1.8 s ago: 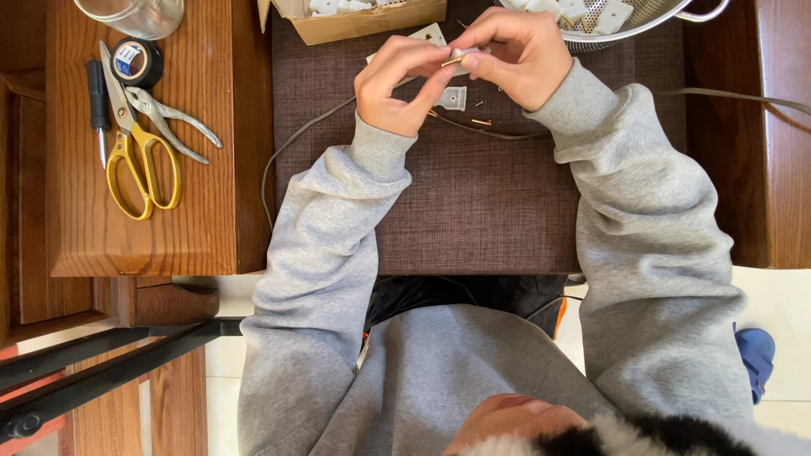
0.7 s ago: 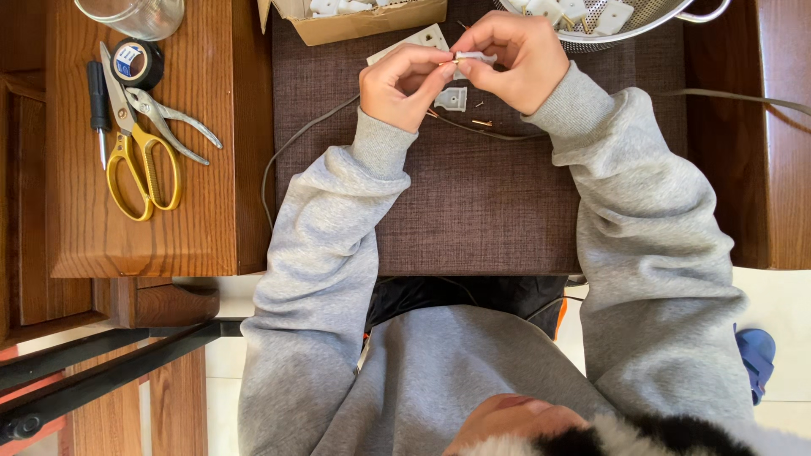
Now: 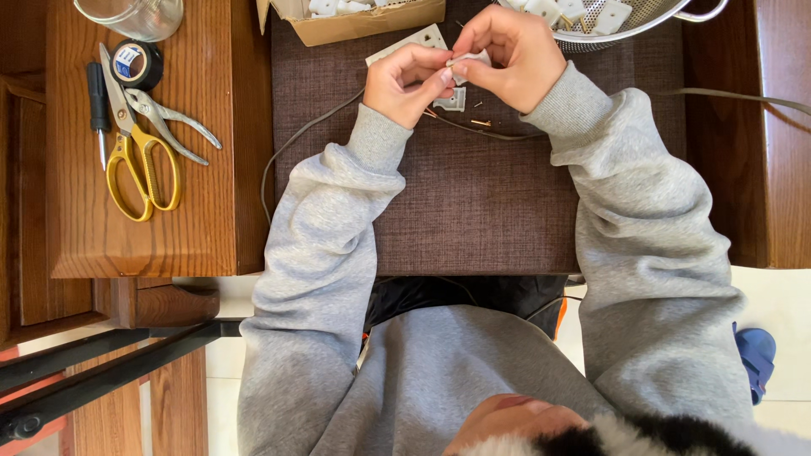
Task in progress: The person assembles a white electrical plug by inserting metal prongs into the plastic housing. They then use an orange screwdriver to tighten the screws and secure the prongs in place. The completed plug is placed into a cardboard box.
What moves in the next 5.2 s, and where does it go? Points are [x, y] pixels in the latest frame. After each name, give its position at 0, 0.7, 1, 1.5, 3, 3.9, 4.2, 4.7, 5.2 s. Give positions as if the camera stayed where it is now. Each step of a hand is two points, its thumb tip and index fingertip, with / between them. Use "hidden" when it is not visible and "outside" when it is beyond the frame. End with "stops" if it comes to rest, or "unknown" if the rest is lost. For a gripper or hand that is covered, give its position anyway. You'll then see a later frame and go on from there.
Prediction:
white plug housing half: [466, 63] [434, 35] [435, 34] [435, 41] [433, 43] [432, 47] [433, 43] [432, 45] [419, 44]
brass plug prong: [480, 123] [480, 123] [477, 120] hidden [453, 51] [451, 58] [454, 57] [454, 57] [445, 56]
left hand: [452, 72]/[451, 58] [421, 45]/[422, 33] [423, 48]/[421, 23] [426, 54]/[424, 41] [443, 67]/[424, 63] [445, 63]/[440, 56] [443, 61]/[441, 40] [445, 62]/[442, 51] [439, 53]/[435, 53]
right hand: [449, 65]/[460, 52] [486, 119]/[490, 115] [490, 118]/[492, 122] [457, 65]/[457, 69] [461, 49]/[455, 44] [447, 64]/[448, 54] [449, 60]/[447, 48] [449, 61]/[448, 54] [445, 67]/[447, 58]

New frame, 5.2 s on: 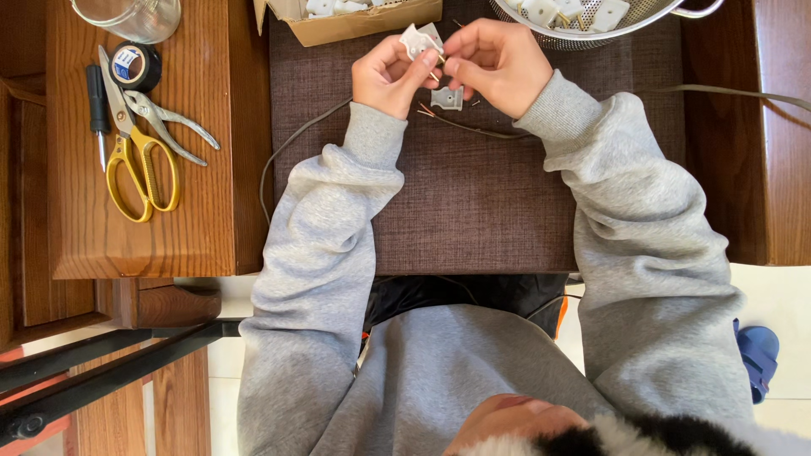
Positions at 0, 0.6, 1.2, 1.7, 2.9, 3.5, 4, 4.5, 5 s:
white plug housing half: [417, 43] [405, 44] [408, 48] [411, 47] [392, 38] [400, 40] [399, 39] [440, 69] [440, 68]
white plug cover half: [447, 98] [447, 98] [447, 98] [447, 98] [447, 98] [448, 87] [465, 35] [454, 53] [452, 62]
brass plug prong: [432, 75] [428, 69] [436, 69] [436, 69] hidden [424, 68] [421, 67] [451, 104] [448, 106]
brass plug prong: [441, 56] [437, 53] [444, 53] [445, 53] [427, 45] [432, 52] [429, 49] [465, 94] [464, 96]
left hand: [436, 52]/[433, 52] [427, 47]/[428, 40] [432, 53]/[432, 49] [433, 51]/[431, 46] [416, 42]/[413, 31] [422, 45]/[421, 53] [420, 45]/[422, 38] [464, 84]/[428, 102] [463, 89]/[447, 41]
right hand: [442, 66]/[445, 57] [445, 58]/[454, 67] [439, 74]/[444, 87] [439, 70]/[448, 77] [458, 66]/[456, 69] [460, 90]/[429, 71] [468, 35]/[459, 12] [452, 49]/[451, 26] [453, 52]/[444, 36]

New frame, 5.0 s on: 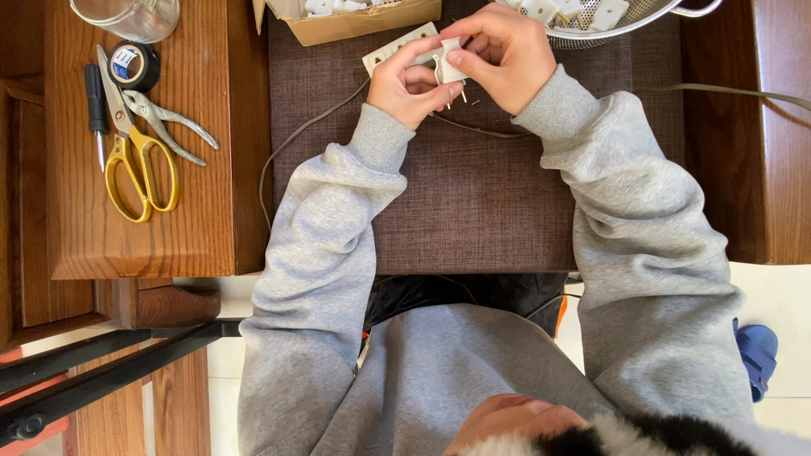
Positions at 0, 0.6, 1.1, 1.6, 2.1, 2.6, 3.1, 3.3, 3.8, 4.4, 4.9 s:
white plug housing half: [438, 67] [439, 70] [429, 51] [411, 43] [409, 48] [407, 61] [421, 64] [427, 67] [430, 63] [437, 70] [436, 76]
white plug cover half: [451, 61] [451, 63] [469, 62] hidden hidden hidden [467, 93] stops
brass plug prong: [447, 105] [442, 109] [433, 91] [424, 81] [428, 75] [431, 69] [441, 66] [443, 66] [450, 60] [454, 46] [452, 47]
brass plug prong: [463, 95] [461, 98] [449, 75] [437, 58] [441, 52] [437, 47] [440, 45] [444, 42] [444, 38] [442, 36] [438, 42]
left hand: [462, 87]/[445, 39] [460, 90]/[452, 49] [445, 65]/[440, 45] [431, 50]/[418, 23] [432, 51]/[414, 41] [427, 51]/[411, 41] [433, 55]/[434, 43] [436, 57]/[441, 51] [446, 63]/[442, 41] [442, 60]/[440, 41] [438, 57]/[436, 34]
right hand: [451, 51]/[443, 35] [450, 52]/[446, 38] [471, 35]/[464, 40] [444, 67]/[440, 51] [430, 81]/[439, 89] [438, 69]/[442, 69] [450, 59]/[454, 60] [447, 57]/[455, 55] [451, 50]/[459, 50] [445, 55]/[454, 39] [444, 57]/[452, 39]

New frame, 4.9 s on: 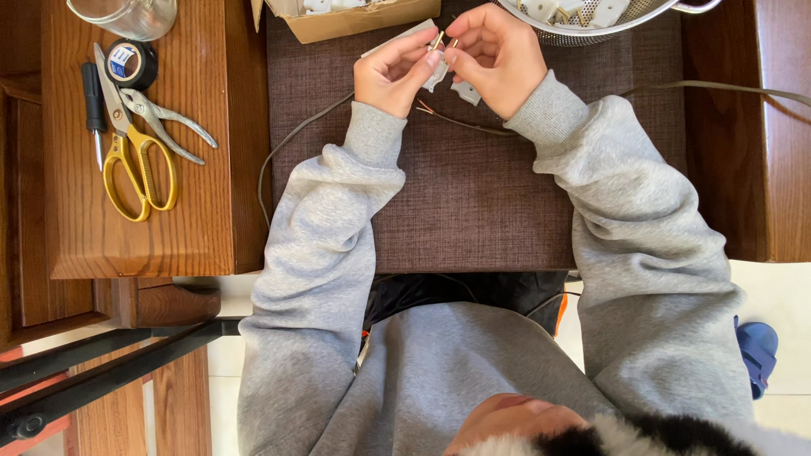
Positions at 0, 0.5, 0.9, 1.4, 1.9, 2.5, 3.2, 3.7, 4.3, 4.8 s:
white plug housing half: [436, 73] [443, 72] [440, 74] [448, 74] [448, 65] [448, 68] [446, 64] [431, 46] stops
white plug cover half: [466, 91] [466, 91] [466, 91] [466, 91] [466, 91] [466, 91] [466, 91] [465, 84] [465, 28] [448, 46]
brass plug prong: [451, 44] [447, 39] [446, 44] [443, 41] [441, 38] [437, 45] [429, 45] [407, 28] [407, 29] [417, 35]
brass plug prong: [437, 39] [433, 43] [430, 45] [428, 51] [426, 49] [424, 55] [417, 58] [396, 45] [397, 46] [408, 50]
left hand: [438, 55]/[436, 31] [437, 58]/[435, 46] [435, 57]/[434, 37] [440, 60]/[431, 52] [438, 57]/[436, 47] [440, 58]/[434, 16] [436, 56]/[433, 31] [413, 40]/[408, 20] [416, 44]/[409, 20] [424, 49]/[420, 20]
right hand: [444, 54]/[451, 36] [448, 46]/[454, 34] [445, 57]/[448, 33] [448, 51]/[450, 37] [449, 43]/[445, 39] [445, 47]/[449, 43] [455, 38]/[445, 29] [470, 94]/[466, 76] [463, 26]/[461, 13] [448, 52]/[444, 27]

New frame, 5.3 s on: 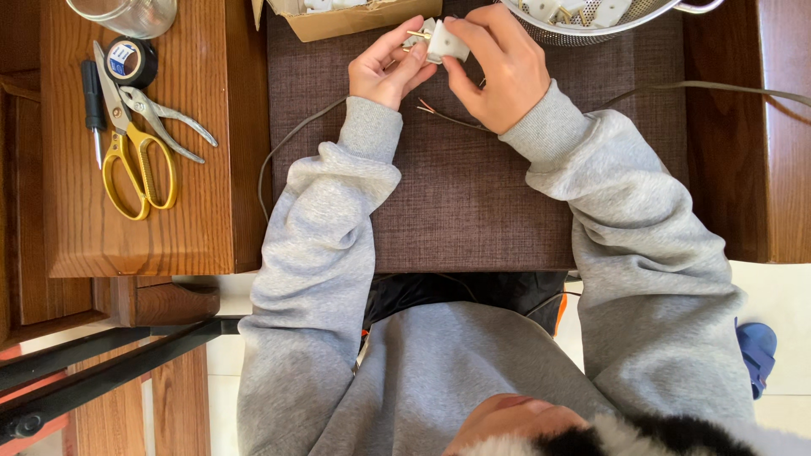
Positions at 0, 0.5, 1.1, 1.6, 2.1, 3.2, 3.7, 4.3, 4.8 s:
white plug housing half: [432, 49] [431, 57] hidden hidden hidden [443, 49] [419, 38] [415, 40] [438, 50]
white plug cover half: [447, 43] [442, 46] [447, 45] [444, 44] [445, 47] [445, 42] [420, 33] [413, 35] [438, 45]
brass plug prong: [416, 33] [419, 32] [424, 30] [422, 29] [421, 32] hidden [398, 14] [415, 7] [447, 20]
brass plug prong: [408, 49] hidden hidden hidden [415, 49] [415, 51] [390, 31] [398, 13] [429, 23]
left hand: [423, 46]/[419, 20] [421, 46]/[425, 29] [426, 47]/[429, 26] [423, 45]/[427, 24] [435, 52]/[431, 30] [437, 52]/[442, 26] [415, 40]/[406, 7] [415, 39]/[404, 7] [439, 53]/[428, 30]
right hand: [449, 51]/[451, 22] [445, 56]/[444, 28] [449, 55]/[446, 29] [445, 53]/[448, 25] [438, 59]/[447, 36] [449, 51]/[444, 56] [487, 40]/[487, 51] [503, 72]/[506, 75] [453, 52]/[456, 55]

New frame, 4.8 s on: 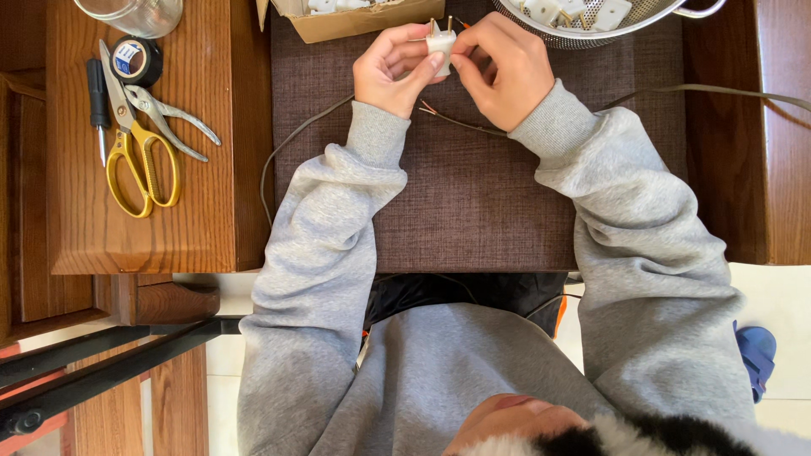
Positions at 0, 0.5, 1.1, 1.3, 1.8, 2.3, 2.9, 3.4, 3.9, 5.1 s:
white plug housing half: [441, 52] [440, 50] [444, 51] [445, 52] [438, 64] [438, 54] [417, 38] [427, 42] [443, 51] [448, 54]
white plug cover half: [441, 47] [440, 46] [444, 48] [445, 49] [438, 59] [439, 50] [417, 33] [427, 37] [445, 49] [450, 52]
brass plug prong: [450, 23] [448, 18] [456, 24] [463, 34] [461, 59] [448, 39] [433, 15] [429, 13] [444, 24] [452, 24]
brass plug prong: [432, 25] [431, 22] [438, 26] [448, 31] [456, 45] [454, 32] [417, 8] [412, 20] [430, 34] [434, 32]
left hand: [442, 55]/[431, 33] [443, 59]/[430, 32] [445, 59]/[434, 30] [442, 60]/[442, 32] [441, 61]/[444, 41] [437, 55]/[439, 33] [415, 41]/[409, 13] [426, 50]/[411, 29] [449, 64]/[427, 52] [451, 65]/[435, 48]
right hand: [456, 54]/[459, 57] [457, 48]/[462, 49] [478, 56]/[476, 55] [468, 86]/[471, 87] [463, 40]/[462, 43] [465, 41]/[466, 20] [469, 70]/[468, 71] [467, 56]/[467, 58] [457, 52]/[460, 52] [453, 55]/[468, 34]

